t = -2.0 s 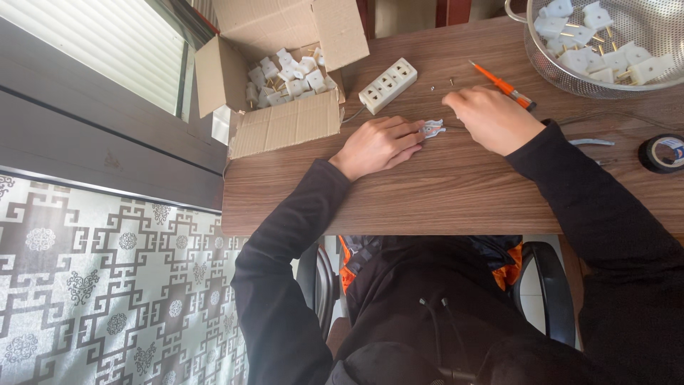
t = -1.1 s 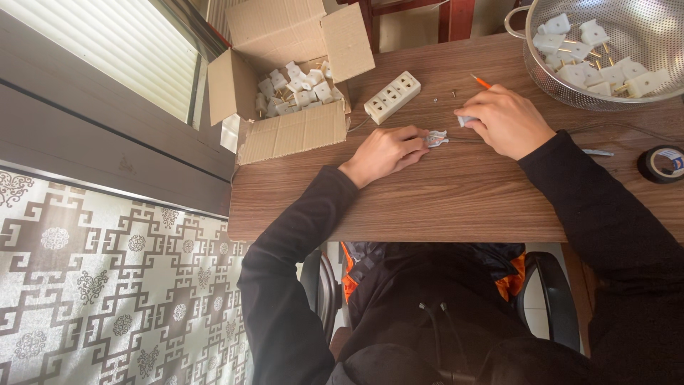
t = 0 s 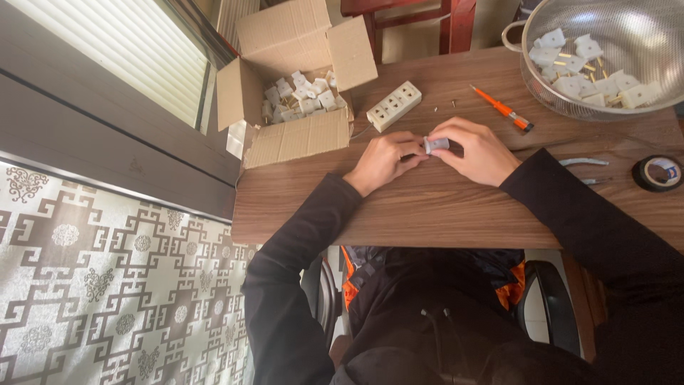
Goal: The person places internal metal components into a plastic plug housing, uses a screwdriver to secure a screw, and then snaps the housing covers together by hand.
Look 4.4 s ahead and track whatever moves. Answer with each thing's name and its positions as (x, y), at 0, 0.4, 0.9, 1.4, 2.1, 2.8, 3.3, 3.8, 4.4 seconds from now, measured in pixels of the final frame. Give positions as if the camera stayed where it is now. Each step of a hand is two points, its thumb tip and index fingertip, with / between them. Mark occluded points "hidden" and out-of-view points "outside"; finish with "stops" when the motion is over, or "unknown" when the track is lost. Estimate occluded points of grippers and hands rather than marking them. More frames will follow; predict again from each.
white plug housing half with brass pins: (426, 148) (430, 148) (428, 148) (430, 148) (428, 148) (428, 126) (431, 134) (429, 142) (430, 150)
white plastic plug cover: (438, 144) (440, 144) (440, 144) (439, 146) (433, 145) (433, 124) (438, 132) (433, 140) (433, 148)
left hand: (427, 158)/(426, 155) (427, 158)/(426, 155) (427, 159)/(427, 156) (428, 159)/(429, 153) (428, 157)/(426, 151) (425, 136)/(425, 118) (427, 143)/(426, 126) (427, 152)/(425, 132) (425, 156)/(421, 148)
right hand: (434, 151)/(429, 141) (434, 152)/(433, 140) (435, 152)/(431, 144) (436, 151)/(432, 150) (437, 151)/(430, 148) (434, 133)/(431, 127) (430, 139)/(434, 134) (430, 147)/(431, 141) (442, 150)/(438, 145)

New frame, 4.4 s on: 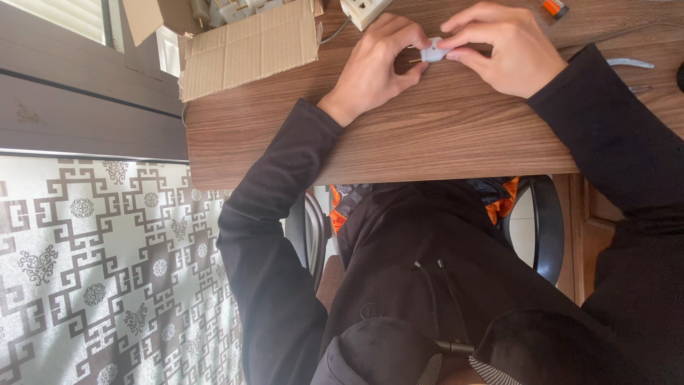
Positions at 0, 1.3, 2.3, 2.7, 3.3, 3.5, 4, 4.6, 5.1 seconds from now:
white plug housing half with brass pins: (431, 55) (428, 51) (439, 54) (435, 63) (439, 50) (434, 39) (432, 47) (441, 66) (433, 64)
white plastic plug cover: (434, 50) (432, 48) (444, 48) (439, 59) (445, 48) (442, 37) (439, 47) (443, 62) (435, 58)
left hand: (423, 63)/(419, 53) (422, 65)/(423, 19) (429, 55)/(439, 28) (433, 64)/(432, 61) (445, 69)/(442, 31) (443, 58)/(436, 24) (435, 48)/(434, 30) (442, 75)/(445, 46) (431, 67)/(433, 51)
right hand: (447, 53)/(441, 45) (440, 53)/(444, 47) (434, 61)/(447, 33) (438, 56)/(448, 51) (444, 39)/(448, 31) (450, 41)/(441, 21) (431, 54)/(429, 34) (439, 57)/(446, 56) (433, 65)/(436, 59)

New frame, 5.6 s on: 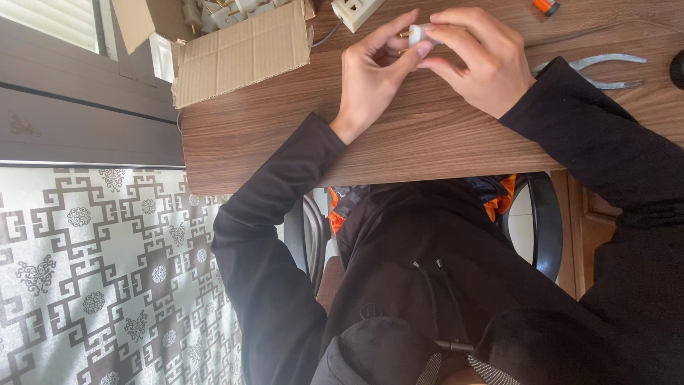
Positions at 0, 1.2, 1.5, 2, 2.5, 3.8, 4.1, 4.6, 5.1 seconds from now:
white plug housing half with brass pins: (416, 35) (427, 40) (425, 40) (427, 35) (433, 40) (433, 54) (431, 44) (432, 54) (429, 58)
white plastic plug cover: (421, 33) (434, 38) (432, 38) (433, 33) (441, 38) (434, 48) (436, 40) (435, 51) (439, 53)
left hand: (428, 46)/(417, 14) (428, 59)/(427, 22) (427, 59)/(426, 22) (426, 54)/(421, 20) (437, 52)/(431, 16) (432, 62)/(432, 37) (433, 59)/(429, 32) (429, 63)/(425, 42) (422, 52)/(424, 41)
right hand: (413, 55)/(429, 29) (431, 44)/(434, 20) (431, 44)/(431, 20) (425, 47)/(431, 17) (427, 47)/(440, 20) (438, 47)/(441, 35) (436, 39)/(432, 29) (433, 44)/(434, 41) (435, 63)/(431, 49)

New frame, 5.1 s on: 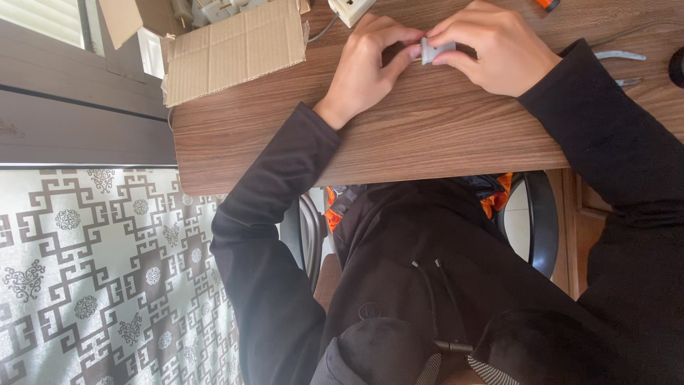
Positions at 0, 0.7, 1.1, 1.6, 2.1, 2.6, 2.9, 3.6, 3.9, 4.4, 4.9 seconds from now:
left hand: (420, 48)/(422, 36) (413, 46)/(416, 47) (414, 47)/(418, 48) (414, 47)/(417, 50) (417, 49)/(409, 56) (411, 47)/(416, 47) (414, 49)/(413, 53) (414, 53)/(401, 62) (433, 67)/(423, 39) (429, 66)/(420, 40) (421, 54)/(421, 46)

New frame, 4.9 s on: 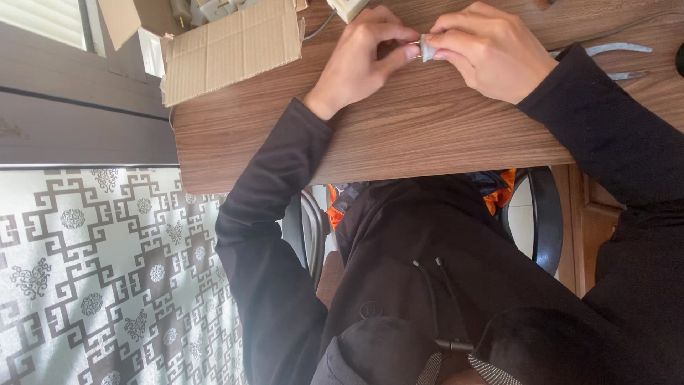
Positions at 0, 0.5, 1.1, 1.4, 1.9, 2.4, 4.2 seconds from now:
white plastic plug cover: (430, 46) (436, 42) (435, 43) (435, 42) (444, 34) (444, 40) (462, 20)
right hand: (435, 49)/(430, 40) (437, 42)/(434, 40) (437, 43)/(431, 41) (439, 42)/(433, 34) (444, 33)/(438, 26) (443, 41)/(439, 33) (444, 28)/(444, 26)

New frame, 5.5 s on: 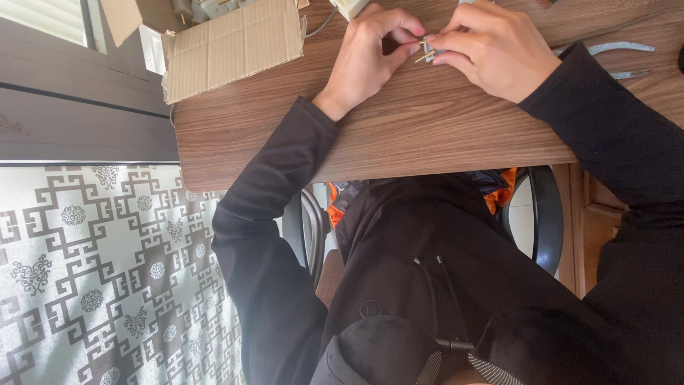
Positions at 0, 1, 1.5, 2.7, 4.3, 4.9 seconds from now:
white plug housing half with brass pins: (430, 51) (430, 49) (434, 50) (434, 48) (443, 45) (435, 47)
white plastic plug cover: (464, 3) (462, 5) (462, 4) (464, 5) (454, 21) (447, 40)
left hand: (416, 44)/(419, 35) (417, 44)/(411, 46) (424, 58)/(424, 49) (416, 54)/(428, 51) (413, 64)/(428, 52) (416, 55)/(424, 52)
right hand: (433, 57)/(431, 43) (434, 54)/(432, 42) (438, 54)/(435, 42) (437, 54)/(437, 43) (457, 29)/(451, 14) (442, 45)/(440, 36)

